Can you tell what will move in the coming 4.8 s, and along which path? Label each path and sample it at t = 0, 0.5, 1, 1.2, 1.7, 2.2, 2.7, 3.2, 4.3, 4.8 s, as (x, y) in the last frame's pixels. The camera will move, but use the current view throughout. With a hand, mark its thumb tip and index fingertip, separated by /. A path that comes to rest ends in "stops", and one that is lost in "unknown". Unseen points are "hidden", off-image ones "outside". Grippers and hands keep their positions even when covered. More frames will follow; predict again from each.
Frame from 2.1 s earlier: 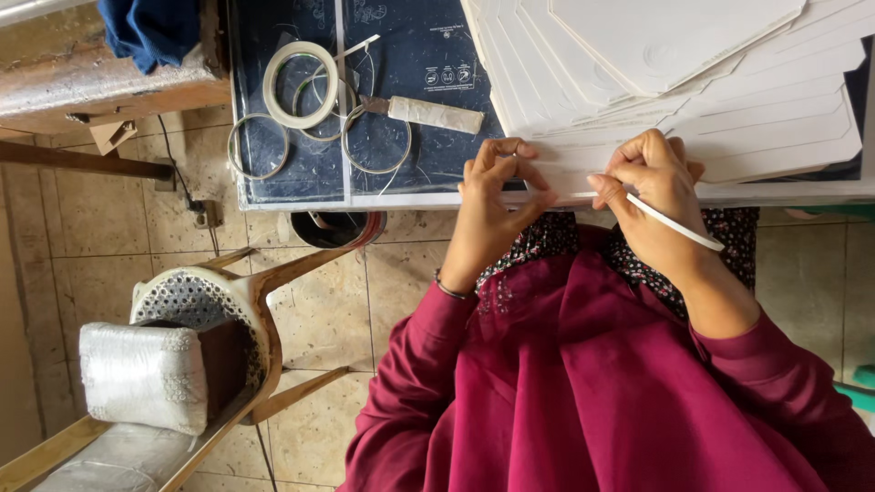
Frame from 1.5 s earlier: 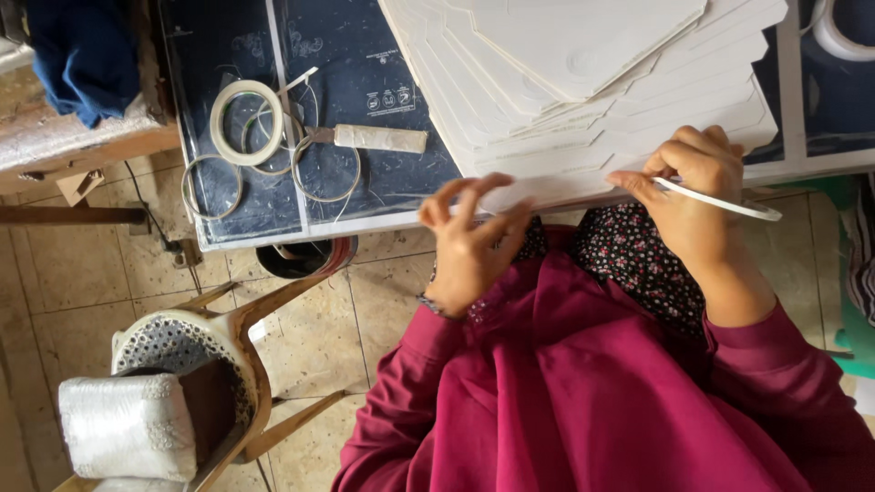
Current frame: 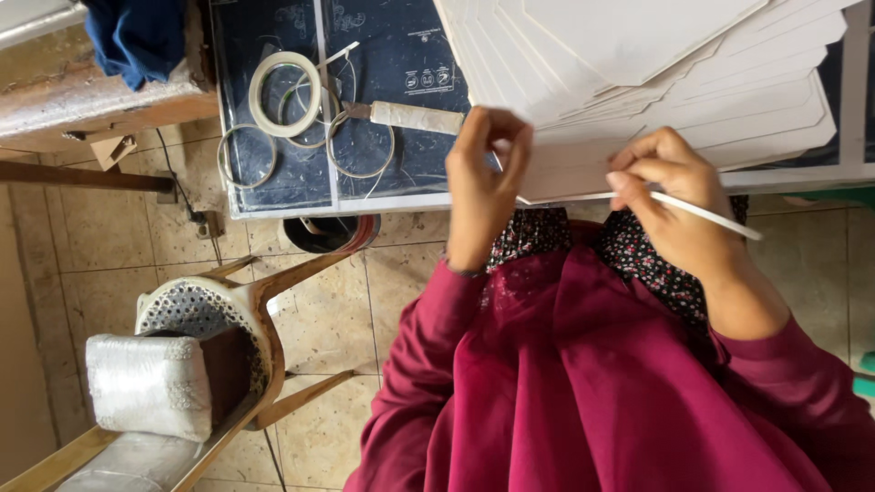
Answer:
thin white tape roll: (704, 215) (660, 227) (753, 208) (764, 214) (765, 224) (777, 220) (653, 203) (772, 194) (754, 234) (710, 206)
fanned stack of white die-cut card sheets: (643, 79) (643, 79) (643, 79) (630, 73) (633, 74) (623, 67) (632, 72) (632, 72) (632, 74) (634, 81)
left hand: (527, 132)/(525, 132) (529, 196)/(522, 192) (602, 205)/(617, 178) (619, 230)/(639, 206) (635, 156)/(631, 151) (623, 154)/(620, 148) (524, 194)/(516, 187) (532, 201)/(525, 203) (634, 162)/(620, 155) (530, 134)/(533, 128)
right hand: (612, 178)/(609, 201) (576, 183)/(601, 191) (635, 170)/(691, 180) (691, 158)/(706, 164) (694, 138)/(679, 142) (716, 143)/(703, 184) (561, 181)/(573, 204) (656, 165)/(693, 180) (707, 153)/(717, 134) (610, 184)/(608, 191)

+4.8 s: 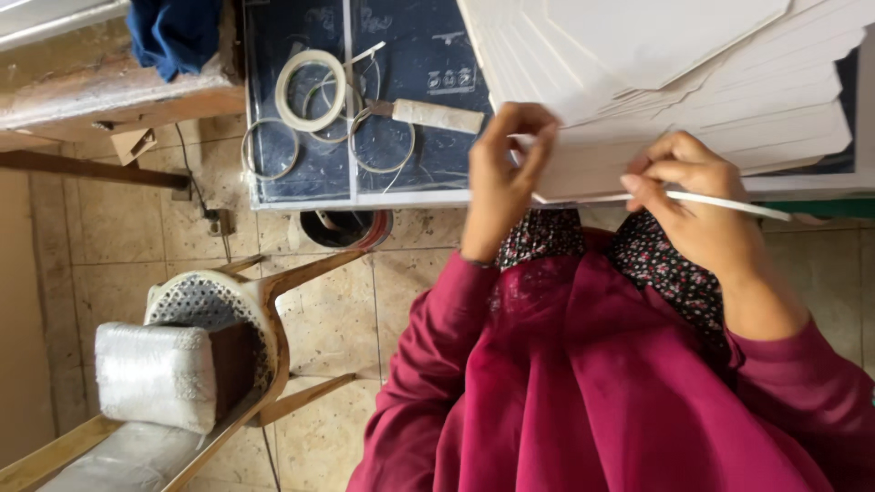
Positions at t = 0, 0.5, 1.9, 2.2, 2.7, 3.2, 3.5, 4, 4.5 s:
thin white tape roll: (725, 204) (670, 219) (770, 238) (750, 264) (669, 212) (779, 188) (766, 202) (761, 225) (773, 232)
fanned stack of white die-cut card sheets: (656, 82) (656, 82) (647, 81) (645, 81) (643, 84) (643, 84) (643, 84) (654, 28) (651, 54)
left hand: (549, 130)/(551, 124) (544, 195)/(533, 191) (648, 162)/(630, 153) (645, 164)/(630, 158) (530, 184)/(526, 183) (544, 194)/(535, 192) (566, 199)/(566, 199) (611, 241)/(626, 214) (647, 167)/(632, 158)
right hand: (625, 182)/(623, 189) (586, 183)/(604, 184) (706, 157)/(716, 132) (748, 200)/(728, 221) (585, 177)/(593, 206) (681, 158)/(708, 178) (655, 175)/(704, 183) (710, 155)/(707, 176) (712, 153)/(689, 155)

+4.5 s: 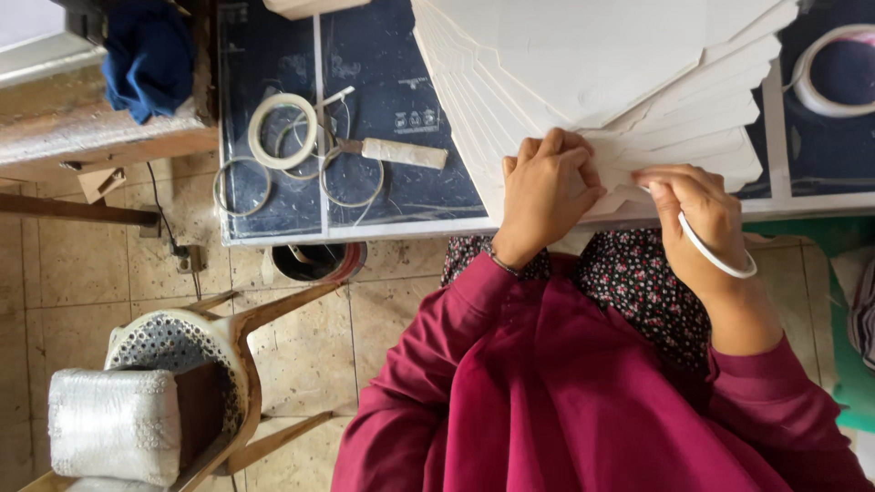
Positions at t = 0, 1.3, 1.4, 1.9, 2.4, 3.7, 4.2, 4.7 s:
thin white tape roll: (712, 251) (701, 220) (721, 215) (710, 242) (697, 228) (619, 236) (705, 230) (718, 248)
fanned stack of white die-cut card sheets: (597, 96) (592, 115) (592, 115) (595, 111) (587, 101) (581, 110) (581, 110) (585, 101)
left hand: (602, 194)/(588, 186) (510, 222)/(500, 217) (513, 220)/(506, 218) (598, 239)/(618, 222) (585, 247)/(581, 249) (506, 216)/(499, 213) (512, 215)/(505, 218) (584, 257)/(597, 230)
right hand: (655, 181)/(637, 183) (616, 191)/(640, 207) (626, 189)/(658, 210) (637, 205)/(654, 207) (644, 171)/(640, 178) (542, 204)/(552, 226) (614, 197)/(652, 210) (671, 180)/(666, 197)

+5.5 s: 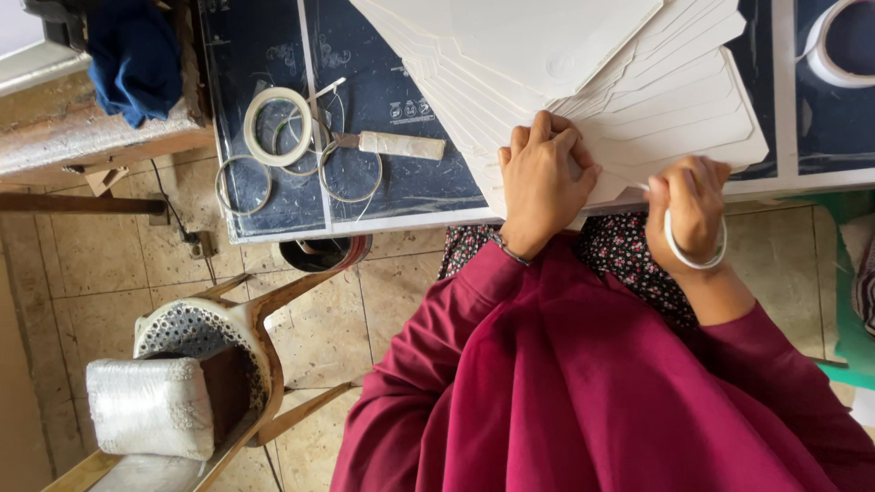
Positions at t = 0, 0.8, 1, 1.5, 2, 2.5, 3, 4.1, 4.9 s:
thin white tape roll: (692, 246) (616, 225) (709, 199) (707, 213) (690, 212) (689, 254) (623, 212) (722, 235) (692, 252)
left hand: (596, 172)/(583, 166) (510, 211)/(501, 205) (509, 212)/(502, 208) (595, 216)/(615, 191) (577, 211)/(566, 227) (596, 174)/(585, 166) (491, 199)/(483, 194) (596, 252)/(610, 232) (599, 171)/(584, 165)
right hand: (660, 176)/(659, 194) (545, 191)/(566, 213) (624, 174)/(644, 187) (612, 189)/(652, 192) (635, 168)/(633, 173) (661, 189)/(659, 204) (542, 188)/(556, 212) (669, 174)/(666, 186) (658, 181)/(659, 199)

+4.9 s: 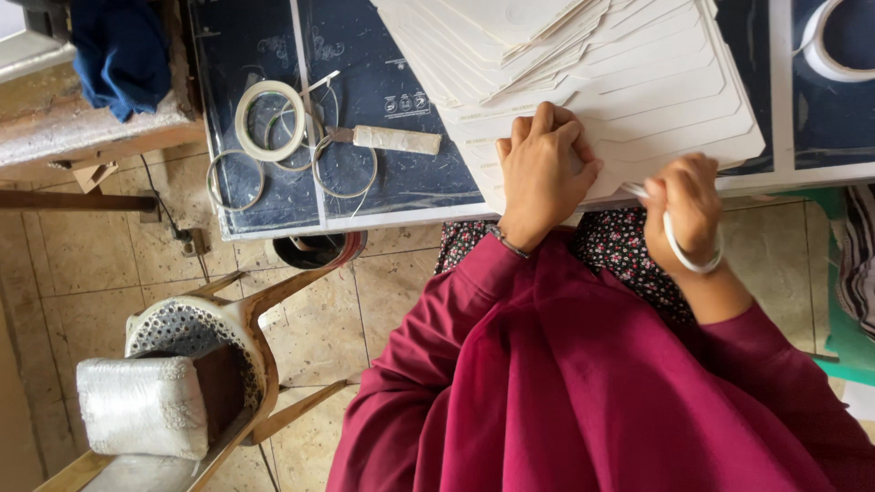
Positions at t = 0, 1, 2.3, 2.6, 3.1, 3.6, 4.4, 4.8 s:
thin white tape roll: (690, 249) (705, 201) (707, 236) (697, 250) (619, 215) (703, 203) (699, 210) (703, 237)
left hand: (597, 167)/(582, 161) (506, 208)/(497, 203) (596, 168)/(581, 160) (597, 172)/(582, 164) (496, 202)/(492, 196) (511, 207)/(502, 207) (585, 213)/(588, 211) (603, 168)/(585, 162)
right hand: (657, 178)/(658, 196) (622, 170)/(648, 187) (647, 166)/(654, 150) (686, 188)/(662, 209) (538, 186)/(557, 210) (617, 173)/(649, 189) (621, 171)/(628, 171) (658, 165)/(669, 180)

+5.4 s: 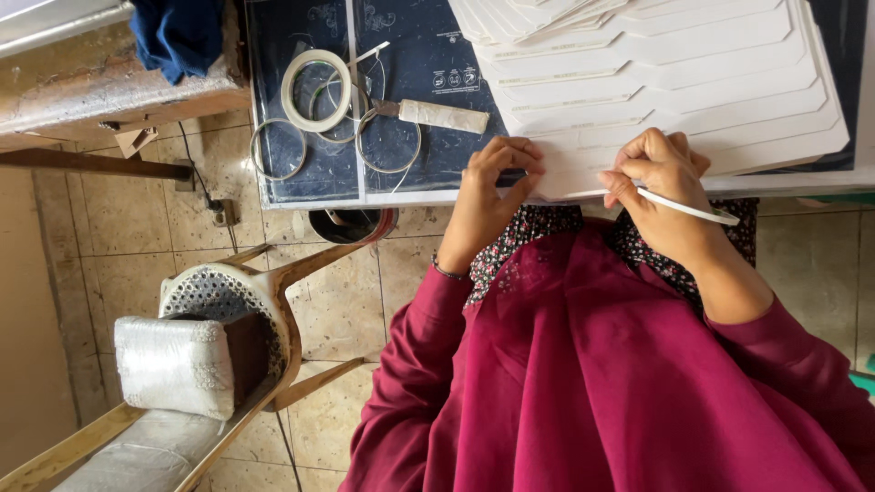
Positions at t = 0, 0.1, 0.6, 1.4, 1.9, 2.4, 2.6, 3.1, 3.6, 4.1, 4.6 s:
thin white tape roll: (686, 208) (680, 206) (755, 203) (756, 226) (766, 232) (716, 213) (674, 215) (771, 194) (770, 220) (778, 211) (773, 244)
left hand: (540, 174)/(538, 174) (541, 180)/(539, 177) (560, 192)/(547, 188) (624, 235)/(628, 224) (650, 156)/(638, 150) (562, 135)/(565, 130) (539, 185)/(533, 181) (553, 193)/(544, 189) (641, 230)/(663, 201) (645, 156)/(649, 155) (653, 157)/(640, 152)
right hand: (601, 177)/(610, 206) (595, 176)/(604, 203) (668, 168)/(693, 179) (707, 132)/(716, 172) (712, 151)/(719, 153) (630, 176)/(631, 201) (593, 171)/(606, 200) (678, 160)/(705, 178) (686, 177)/(713, 177) (689, 157)/(689, 148) (774, 178)/(738, 199)

